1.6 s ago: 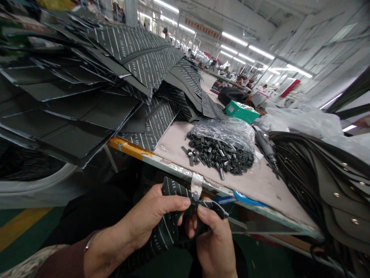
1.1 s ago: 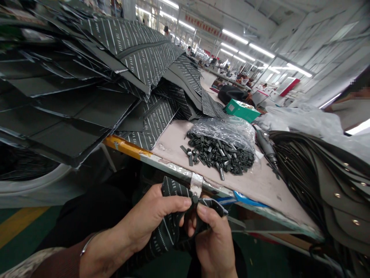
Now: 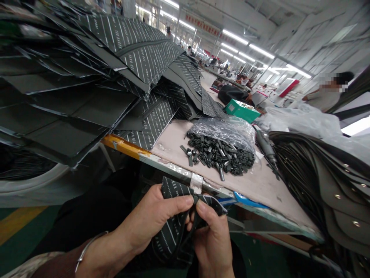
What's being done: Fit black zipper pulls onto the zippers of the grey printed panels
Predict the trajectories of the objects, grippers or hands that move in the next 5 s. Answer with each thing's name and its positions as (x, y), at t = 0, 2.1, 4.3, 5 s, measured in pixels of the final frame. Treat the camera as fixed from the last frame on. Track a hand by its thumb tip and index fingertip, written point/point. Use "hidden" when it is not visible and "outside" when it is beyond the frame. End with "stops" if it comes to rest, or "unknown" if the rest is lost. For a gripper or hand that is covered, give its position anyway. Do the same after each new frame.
grey printed zipper panel: (175, 222) (185, 237) hidden (164, 272)
left hand: (197, 199)/(192, 218) (185, 215)/(177, 232) unknown
right hand: (197, 201)/(196, 209) (197, 226)/(191, 223) unknown

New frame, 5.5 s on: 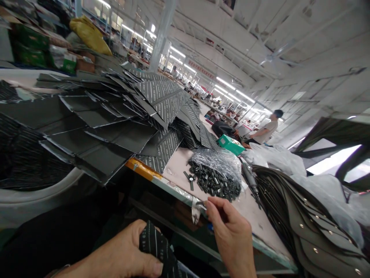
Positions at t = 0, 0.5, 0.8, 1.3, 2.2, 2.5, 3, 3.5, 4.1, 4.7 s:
grey printed zipper panel: (162, 255) outside outside outside (172, 276) (177, 260) (174, 255) (174, 249) (174, 245) (175, 243)
black zipper pull: (202, 204) (199, 239) (195, 221) (195, 213) hidden hidden (197, 220) stops
left hand: outside/(151, 267) outside/(148, 272) outside/(150, 268) outside/(156, 273) (192, 250)/(185, 255) (191, 245)/(184, 251) (194, 225)/(185, 244) (195, 224)/(191, 242) (198, 225)/(199, 245) (196, 224)/(193, 235)
right hand: (209, 204)/(206, 204) (200, 242)/(200, 241) (195, 229)/(192, 222) (198, 216)/(197, 213) outside/(186, 275) (188, 272)/(189, 269) (205, 234)/(202, 258) (202, 229)/(200, 253) stops

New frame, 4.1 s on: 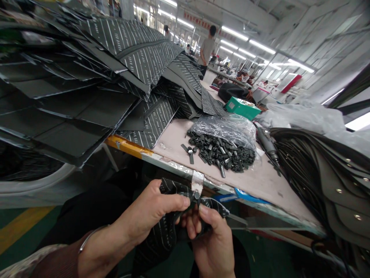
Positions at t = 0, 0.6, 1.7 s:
left hand: (194, 203)/(196, 225) (192, 201)/(189, 214) (196, 199)/(196, 219)

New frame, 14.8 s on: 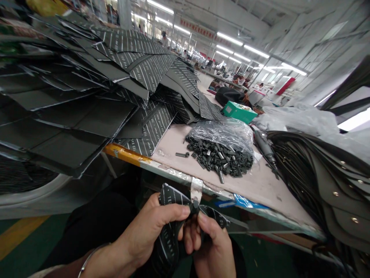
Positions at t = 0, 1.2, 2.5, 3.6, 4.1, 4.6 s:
grey printed zipper panel: (171, 236) (178, 228) (175, 233) (185, 242) (193, 212) (28, 202)
black zipper pull: (195, 203) (195, 203) (195, 203) (196, 204) (203, 165) outside
left hand: (191, 209)/(184, 236) (197, 201)/(192, 226) (196, 211)/(195, 228) (180, 223)/(183, 229) (194, 187)/(195, 189) unknown
right hand: (201, 213)/(196, 245) (200, 204)/(196, 228) (199, 216)/(195, 239) unknown

